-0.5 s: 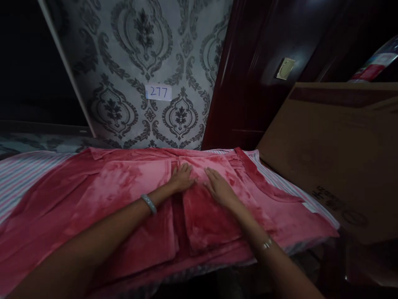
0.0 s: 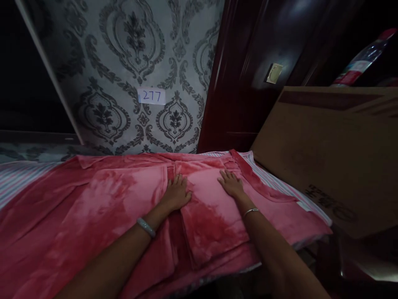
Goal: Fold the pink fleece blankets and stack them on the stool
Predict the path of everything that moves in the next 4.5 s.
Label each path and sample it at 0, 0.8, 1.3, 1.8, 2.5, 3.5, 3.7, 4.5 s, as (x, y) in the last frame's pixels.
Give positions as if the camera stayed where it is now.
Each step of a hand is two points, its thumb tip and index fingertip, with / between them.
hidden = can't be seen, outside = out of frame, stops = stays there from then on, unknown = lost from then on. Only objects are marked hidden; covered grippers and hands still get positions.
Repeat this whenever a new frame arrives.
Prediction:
left hand: (189, 192)/(186, 179) (189, 194)/(186, 179) (190, 195)/(186, 179) (190, 194)/(185, 178) (191, 191)/(186, 177) (213, 262)/(216, 256) unknown
right hand: (219, 179)/(220, 172) (208, 165)/(208, 161) (206, 164)/(207, 157) (183, 171)/(183, 164) (212, 204)/(210, 190) (240, 208)/(240, 196) (237, 207)/(238, 196) (239, 215)/(239, 201)

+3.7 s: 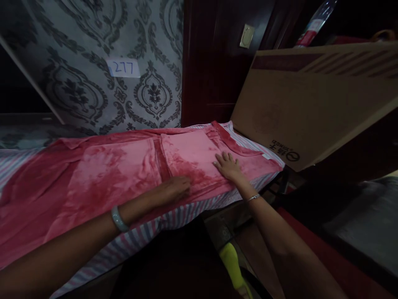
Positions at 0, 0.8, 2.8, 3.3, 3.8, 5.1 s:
right hand: (212, 162)/(214, 155) (214, 168)/(215, 159) (193, 173)/(191, 168) (183, 165)/(180, 157) (170, 173)/(164, 163) (223, 152)/(223, 149)

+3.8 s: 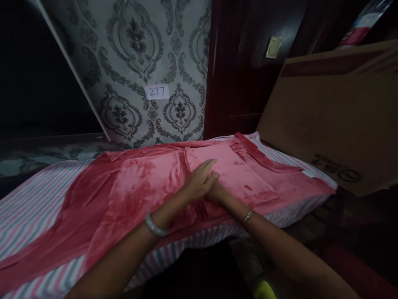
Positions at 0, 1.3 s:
left hand: (217, 177)/(219, 165) (207, 189)/(205, 172)
right hand: (196, 187)/(190, 176) (252, 166)/(252, 162)

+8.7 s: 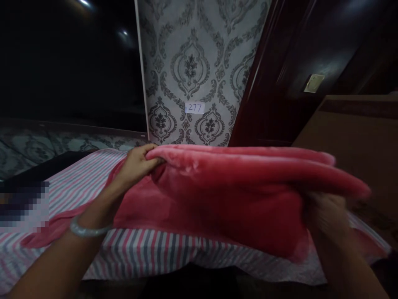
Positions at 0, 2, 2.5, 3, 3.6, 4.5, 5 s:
folded pink fleece blanket: (239, 189) (197, 194) (195, 191) (196, 192) (199, 195) (201, 192) (202, 192)

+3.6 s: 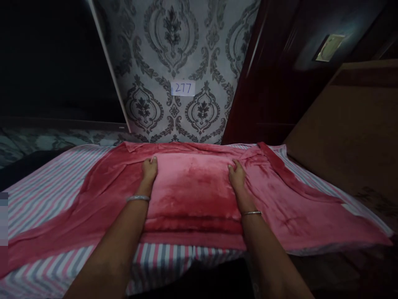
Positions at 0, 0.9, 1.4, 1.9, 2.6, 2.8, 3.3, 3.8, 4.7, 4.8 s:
left hand: (155, 157)/(156, 161) (158, 157)/(158, 158) (150, 186)/(149, 187) (146, 184)/(145, 182) (181, 159)/(178, 153) (180, 161)/(178, 155) (175, 158)/(174, 157) (167, 158)/(164, 157) (164, 156)/(164, 155) (166, 155)/(163, 154)
right hand: (230, 165)/(231, 159) (232, 165)/(234, 160) (244, 193)/(245, 181) (246, 196)/(245, 187) (209, 158)/(210, 158) (209, 159)/(210, 158) (210, 161)/(210, 159) (215, 160)/(213, 158) stops

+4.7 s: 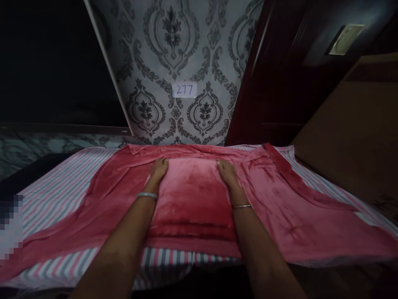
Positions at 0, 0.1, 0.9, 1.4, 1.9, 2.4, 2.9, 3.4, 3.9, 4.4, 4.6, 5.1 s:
folded pink fleece blanket: (193, 196) (192, 195) (193, 195) (193, 195) (193, 195) (193, 195) (193, 195) (191, 193) (177, 195) (170, 205) stops
left hand: (165, 160)/(166, 158) (168, 159)/(165, 157) (197, 205)/(196, 185) (196, 204)/(196, 185) (202, 238)/(208, 217) (201, 234)/(208, 218) (197, 228)/(204, 219) (150, 223)/(168, 206) (120, 181)/(133, 175) (185, 221)/(182, 196) (188, 229)/(187, 206) (188, 229)/(188, 206)
right hand: (219, 162)/(216, 161) (218, 162)/(216, 159) (200, 197)/(199, 184) (203, 198)/(201, 184) (223, 211)/(221, 196) (225, 210)/(222, 196) (225, 210)/(222, 197) (242, 232)/(230, 207) (214, 255)/(199, 230) (188, 212)/(176, 195) (188, 209)/(181, 193) (205, 185)/(204, 173)

